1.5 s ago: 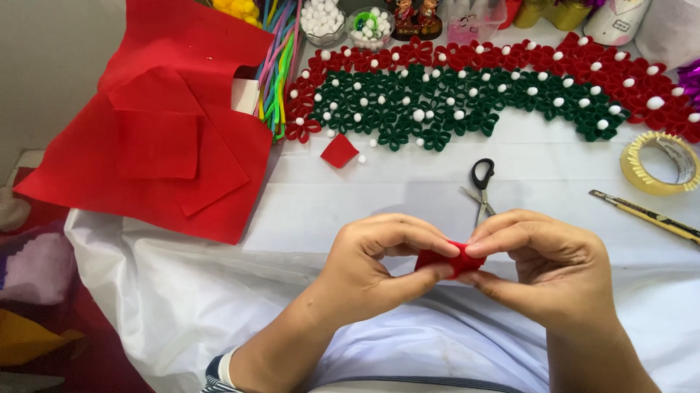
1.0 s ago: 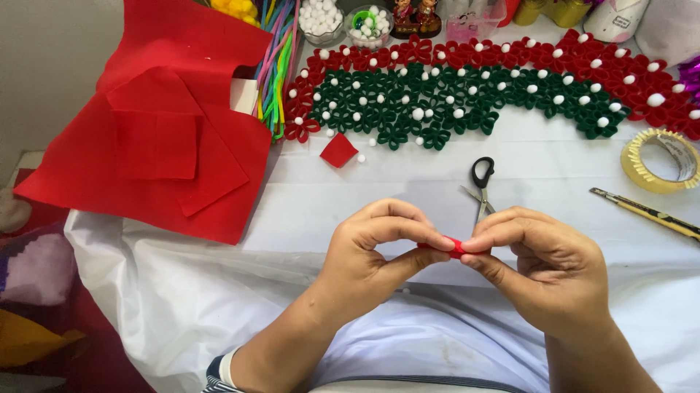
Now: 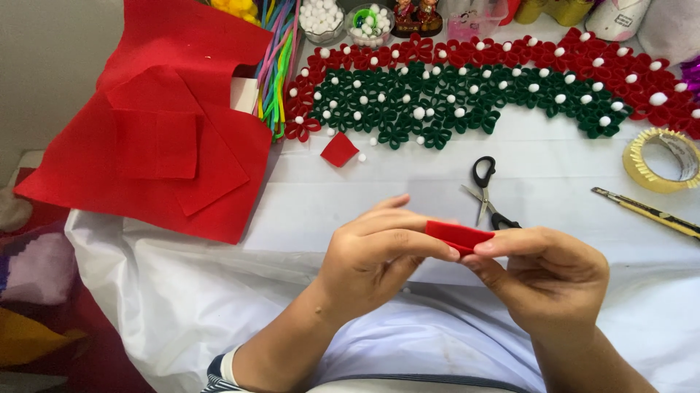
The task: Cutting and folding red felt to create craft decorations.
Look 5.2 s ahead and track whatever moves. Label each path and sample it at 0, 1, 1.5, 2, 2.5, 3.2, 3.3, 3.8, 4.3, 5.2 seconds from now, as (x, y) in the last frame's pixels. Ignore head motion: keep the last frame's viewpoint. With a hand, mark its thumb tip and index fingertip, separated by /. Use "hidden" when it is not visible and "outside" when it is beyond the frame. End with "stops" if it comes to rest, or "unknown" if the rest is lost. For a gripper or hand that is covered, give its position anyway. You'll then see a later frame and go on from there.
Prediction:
small folded red felt piece: (459, 237) (444, 269) (445, 278) (449, 242) (447, 248) (450, 248) (448, 247) (438, 273) (457, 262) (453, 303)
left hand: (434, 257)/(448, 257) (444, 289)/(439, 242) (449, 288)/(442, 273) (436, 261)/(444, 255) (442, 265)/(444, 242) (437, 262)/(452, 245) (454, 280)/(449, 247) (436, 279)/(401, 229) (433, 299)/(385, 175) (465, 324)/(443, 300)
right hand: (471, 271)/(488, 251) (458, 281)/(460, 260) (437, 290)/(434, 271) (455, 275)/(449, 262) (472, 296)/(463, 246) (447, 271)/(440, 265) (446, 272)/(448, 270) (438, 270)/(433, 267) (457, 281)/(447, 276) (441, 313)/(435, 283)

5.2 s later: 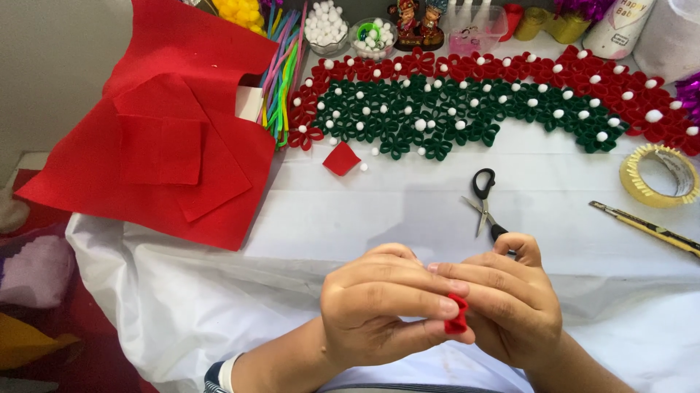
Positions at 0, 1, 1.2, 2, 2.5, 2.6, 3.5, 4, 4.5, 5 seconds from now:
small folded red felt piece: (457, 313) (456, 309) (454, 304) (461, 277) (465, 264) (463, 265) (462, 275) (468, 280) (458, 269) (459, 271)
left hand: (470, 335)/(448, 311) (453, 314)/(421, 242) (451, 320)/(429, 248) (450, 297)/(455, 259) (443, 271)/(434, 254) (445, 271)/(428, 254) (430, 271)/(452, 270) (451, 292)/(457, 275) (444, 274)/(440, 246) (448, 273)/(442, 241)
right hand: (445, 323)/(439, 293) (449, 296)/(449, 289) (430, 318)/(458, 272) (480, 267)/(482, 276) (479, 287)/(491, 229) (477, 276)/(495, 233) (490, 280)/(481, 270) (496, 289)/(489, 273) (479, 290)/(484, 255) (476, 276)/(493, 249)

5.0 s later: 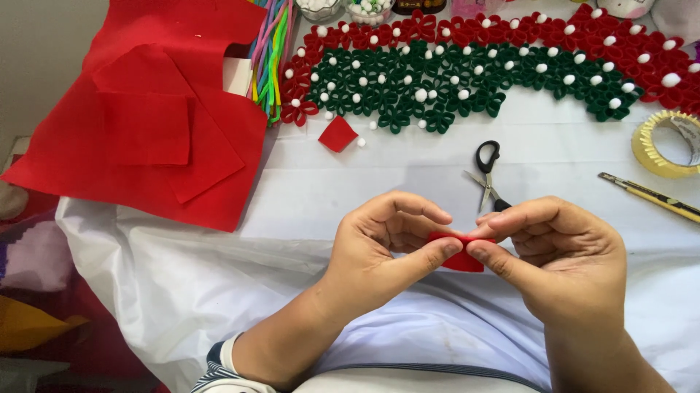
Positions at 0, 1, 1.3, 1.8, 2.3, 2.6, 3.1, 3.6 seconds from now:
small folded red felt piece: (462, 252) (456, 238) (456, 241) (454, 244) (460, 271) (465, 238) (446, 220) (428, 209)
left hand: (449, 254)/(443, 221) (437, 257)/(447, 234) (440, 249)/(448, 234) (456, 262)/(442, 207) (463, 272)/(435, 282) (458, 268)/(462, 270) (442, 241)/(452, 211) (417, 222)/(426, 179)
right hand: (479, 257)/(498, 229) (468, 265)/(472, 239) (466, 260)/(473, 240) (473, 265)/(481, 245) (451, 277)/(461, 265) (469, 266)/(478, 252) (455, 260)/(463, 241) (440, 207)/(433, 202)

